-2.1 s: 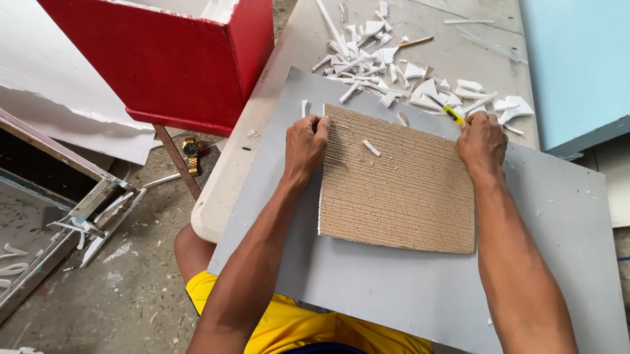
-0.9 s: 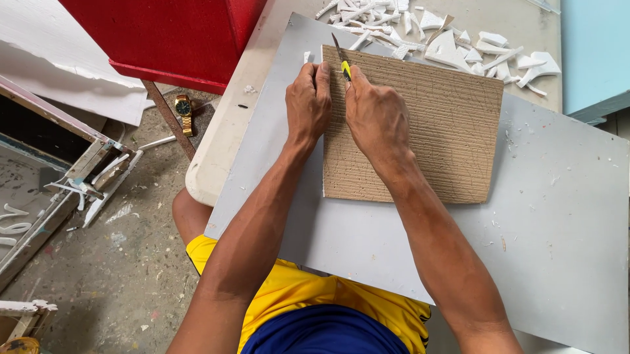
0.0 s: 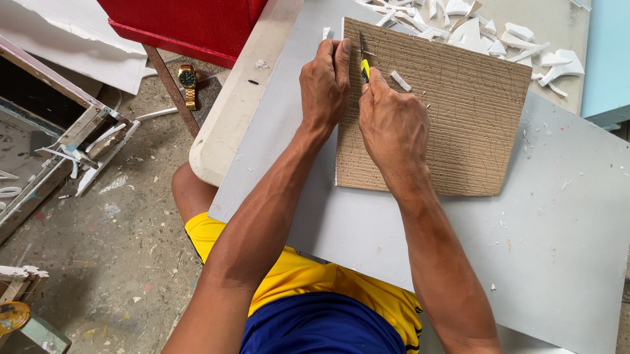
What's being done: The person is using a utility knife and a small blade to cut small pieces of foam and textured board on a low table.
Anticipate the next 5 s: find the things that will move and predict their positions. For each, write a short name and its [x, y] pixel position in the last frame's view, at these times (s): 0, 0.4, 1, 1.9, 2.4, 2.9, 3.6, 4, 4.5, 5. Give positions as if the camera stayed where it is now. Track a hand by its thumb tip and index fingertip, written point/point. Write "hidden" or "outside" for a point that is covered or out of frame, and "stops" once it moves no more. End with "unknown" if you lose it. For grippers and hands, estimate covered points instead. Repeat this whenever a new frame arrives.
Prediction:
yellow utility knife: [365, 70] [361, 84] [360, 104] [358, 136] [357, 155] [354, 175] [361, 235] [446, 83] [406, 88] [440, 60]
large brown textured foam board: [429, 116] [426, 114] [419, 116] [418, 120] [418, 120] [419, 120] [445, 108] [445, 108] [474, 159] [462, 169]
long brown and white foam strip: hidden hidden hidden hidden hidden hidden [348, 111] [345, 105] [337, 91] [333, 85]
left hand: [347, 45]/[349, 57] [346, 46]/[347, 57] [344, 48]/[346, 58] [344, 50]/[346, 58] [342, 50]/[345, 57] [339, 51]/[342, 60] [329, 38]/[337, 52] [350, 44]/[349, 68] [328, 16]/[335, 33] [333, 10]/[341, 23]
right hand: [370, 90]/[375, 73] [364, 103]/[369, 90] [366, 123]/[369, 108] [363, 156]/[368, 139] [363, 175]/[368, 156] [359, 197]/[366, 177] [365, 260]/[372, 237] [432, 84]/[448, 66] [389, 89]/[397, 94] [439, 72]/[440, 60]

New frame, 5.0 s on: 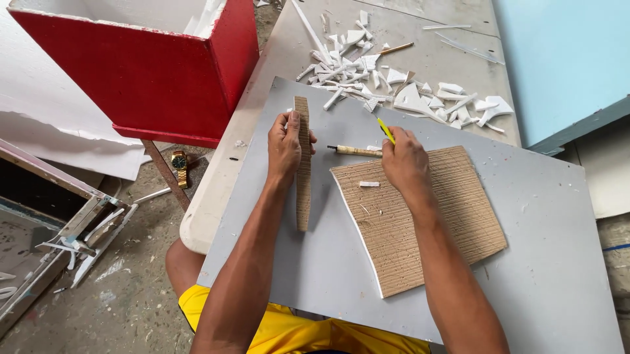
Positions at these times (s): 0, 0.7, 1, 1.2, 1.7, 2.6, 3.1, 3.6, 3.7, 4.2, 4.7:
yellow utility knife: [387, 133] [399, 149] [439, 186] [419, 185] [397, 171] [366, 155] [354, 161] [358, 160] [357, 161] [350, 151] [346, 151]
large brown textured foam board: [421, 216] [421, 216] [421, 223] [414, 221] [386, 227] [390, 231] stops
long brown and white foam strip: [303, 164] [324, 131] [343, 97] [344, 98] [335, 98] [366, 129] [365, 139] [368, 138] [367, 139] [370, 141] [365, 135]
left hand: [294, 112]/[303, 118] [280, 106]/[282, 107] [283, 112]/[285, 115] [296, 116]/[297, 115] [302, 115]/[295, 116] [325, 131]/[324, 128] [331, 131]/[324, 129] [330, 131]/[323, 131] [331, 131]/[324, 132] [332, 133]/[325, 133] [328, 129]/[320, 130]
right hand: [388, 142]/[387, 132] [382, 143]/[380, 151] [431, 185]/[429, 180] [412, 187]/[412, 177] [396, 177]/[394, 165] [369, 168]/[369, 151] [358, 173]/[359, 157] [361, 174]/[362, 157] [359, 176]/[362, 158] [352, 164]/[355, 149] [352, 166]/[353, 152]

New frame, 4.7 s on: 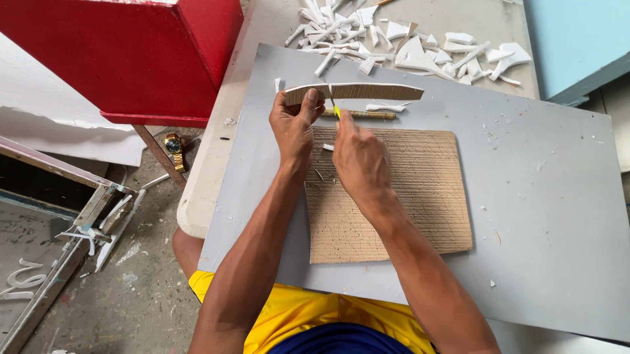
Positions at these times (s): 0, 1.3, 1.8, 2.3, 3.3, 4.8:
yellow utility knife: [337, 112] [350, 107] [343, 111] [344, 114] [347, 122] [342, 134]
long brown and white foam strip: [355, 91] [375, 119] stops
left hand: [314, 89]/[306, 91] [328, 106]/[330, 99] stops
right hand: [343, 127]/[344, 112] [352, 127]/[360, 102] [347, 131]/[353, 106] [348, 133]/[353, 110] [352, 137]/[357, 117] [347, 147]/[349, 130]

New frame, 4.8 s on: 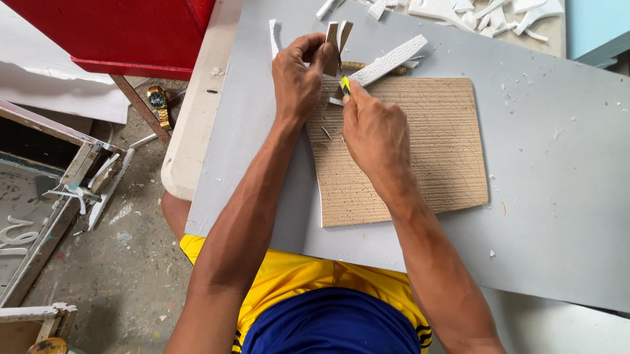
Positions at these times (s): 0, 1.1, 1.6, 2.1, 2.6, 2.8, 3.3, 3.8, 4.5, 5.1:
yellow utility knife: [345, 85] [339, 84] [350, 99] [368, 47] [365, 35] [353, 44] [351, 44] [349, 45] [353, 59] [350, 56]
small brown textured foam piece: [333, 47] [328, 40] [316, 33] [328, 43] [332, 48] stops
left hand: [332, 49]/[331, 38] [325, 43]/[325, 33] [316, 36]/[316, 26] [338, 50]/[321, 25] [331, 49]/[329, 30] [333, 49]/[328, 31] [333, 50]/[328, 34] stops
right hand: [349, 100]/[353, 80] [343, 101]/[349, 81] [359, 117]/[364, 98] [352, 58]/[353, 68] [365, 50]/[370, 26] [359, 60]/[361, 33] [356, 61]/[360, 35] [353, 62]/[359, 36] [358, 73]/[364, 52] [355, 70]/[361, 50]

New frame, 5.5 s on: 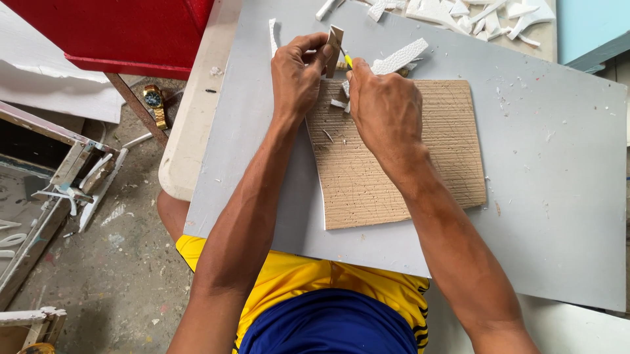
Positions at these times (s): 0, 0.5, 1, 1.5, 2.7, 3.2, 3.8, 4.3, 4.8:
yellow utility knife: [348, 61] [350, 66] [352, 67] [339, 77] [344, 80] [345, 83] [356, 90] [363, 112] [381, 104]
long brown and white foam strip: [394, 61] [394, 61] [394, 61] [394, 61] [394, 61] [394, 61] [394, 61] [394, 61] [387, 84]
small brown textured foam piece: [334, 50] [330, 49] [328, 43] [322, 43] [325, 44] [324, 42] [315, 36] [308, 30] [312, 27]
small blade with tape-wrapped handle: [353, 64] [353, 64] [353, 64] [353, 64] [353, 64] [353, 64] [353, 64] [353, 64] [366, 60]
left hand: [330, 50]/[329, 37] [331, 53]/[330, 41] [329, 48]/[327, 37] [324, 46]/[321, 32] [327, 47]/[326, 32] [326, 47]/[323, 29] [315, 38]/[313, 25] [309, 31]/[305, 19] [310, 35]/[308, 18]
right hand: [353, 74]/[361, 63] [353, 80]/[361, 69] [347, 83]/[354, 70] [340, 89]/[344, 97] [347, 90]/[354, 98] [349, 94]/[356, 89] [355, 109]/[363, 95] [372, 117]/[371, 115] [408, 73]/[381, 78]

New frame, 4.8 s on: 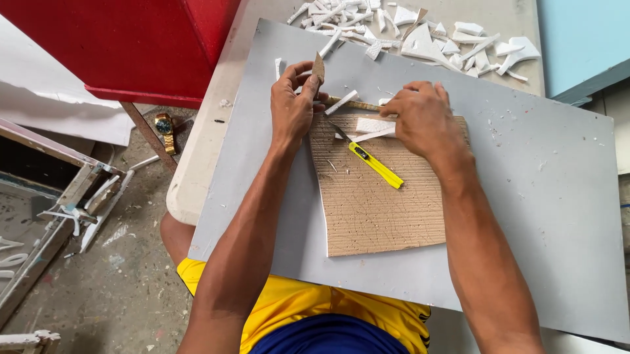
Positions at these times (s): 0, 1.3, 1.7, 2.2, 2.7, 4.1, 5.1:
long brown and white foam strip: [384, 127] [438, 129] stops
small brown textured foam piece: [318, 72] [351, 89] [333, 85] [324, 84] stops
small blade with tape-wrapped handle: [365, 106] [394, 63] [379, 70] [356, 104] [351, 102] [336, 106] [337, 111]
left hand: [316, 79]/[314, 63] [339, 78]/[331, 64] [319, 79]/[330, 69] [311, 75]/[323, 65] [316, 80]/[327, 69] [316, 83]/[325, 69] [312, 82]/[321, 68]
right hand: [406, 111]/[381, 115] [368, 90]/[368, 95] [367, 85]/[358, 95] [363, 126]/[357, 119] [358, 128]/[349, 114] [341, 137]/[342, 118] [344, 142]/[346, 123]

